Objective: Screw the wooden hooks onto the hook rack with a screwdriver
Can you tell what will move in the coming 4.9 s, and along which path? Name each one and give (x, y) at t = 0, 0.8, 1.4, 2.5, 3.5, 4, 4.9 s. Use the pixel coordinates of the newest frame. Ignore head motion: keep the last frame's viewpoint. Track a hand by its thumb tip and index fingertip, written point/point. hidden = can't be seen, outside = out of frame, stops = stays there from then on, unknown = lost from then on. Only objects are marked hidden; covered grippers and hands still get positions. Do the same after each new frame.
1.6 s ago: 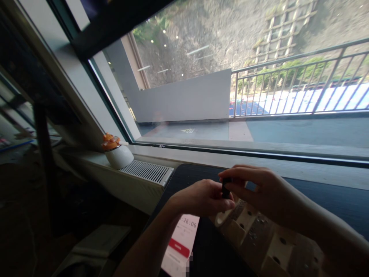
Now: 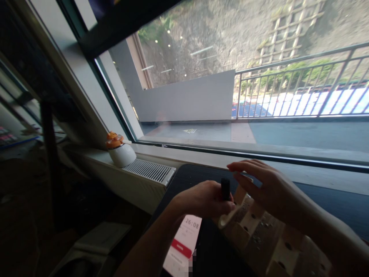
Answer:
black-handled screwdriver: (225, 190) (217, 195) (221, 196) (225, 197) stops
wooden hook rack: (275, 245) (268, 233) (275, 244) stops
left hand: (234, 210)/(232, 210) (221, 207)/(223, 211) (224, 211)/(224, 213) (228, 217)/(231, 214) (231, 214)/(228, 215) (232, 215)/(228, 218) (233, 213)/(225, 216)
right hand: (235, 174)/(226, 169) (235, 183)/(242, 189) (231, 175)/(221, 167) (223, 191)/(216, 187) (226, 190)/(212, 185) (227, 191)/(217, 184) (227, 192)/(215, 190)

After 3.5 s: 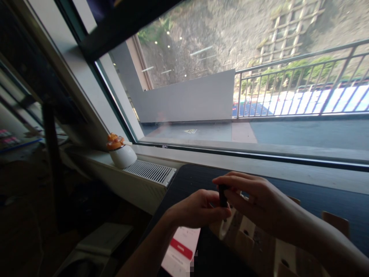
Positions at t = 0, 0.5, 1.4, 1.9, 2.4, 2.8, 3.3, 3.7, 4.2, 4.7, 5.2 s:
right hand: (226, 191)/(212, 186) (227, 192)/(217, 185) (226, 193)/(215, 191) (222, 196)/(221, 192) (226, 194)/(220, 190) (226, 193)/(218, 190) (225, 196)/(216, 191) (229, 195)/(217, 192) (225, 195)/(215, 190) stops

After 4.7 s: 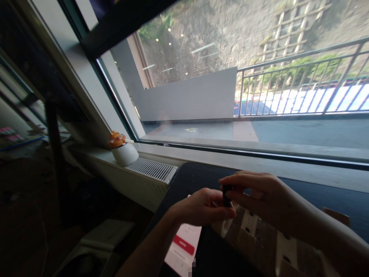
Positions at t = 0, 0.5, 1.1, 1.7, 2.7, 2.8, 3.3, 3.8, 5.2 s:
right hand: (227, 192)/(218, 187) (230, 191)/(218, 184) (226, 193)/(226, 188) (228, 194)/(224, 189) (224, 195)/(217, 187) (224, 195)/(213, 186) (222, 195)/(212, 186) (225, 193)/(215, 183) (228, 192)/(222, 186)

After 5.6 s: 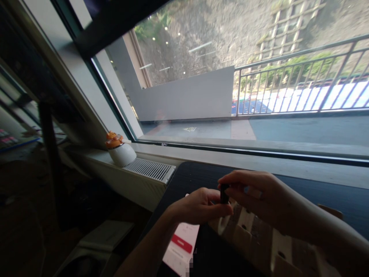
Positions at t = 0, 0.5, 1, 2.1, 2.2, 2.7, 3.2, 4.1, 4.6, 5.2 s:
right hand: (227, 190)/(217, 186) (222, 191)/(223, 188) (227, 190)/(210, 184) (224, 192)/(218, 186) (223, 192)/(222, 188) (225, 193)/(210, 182) (222, 194)/(216, 185) (228, 189)/(214, 185) (224, 192)/(216, 188) (226, 193)/(215, 189)

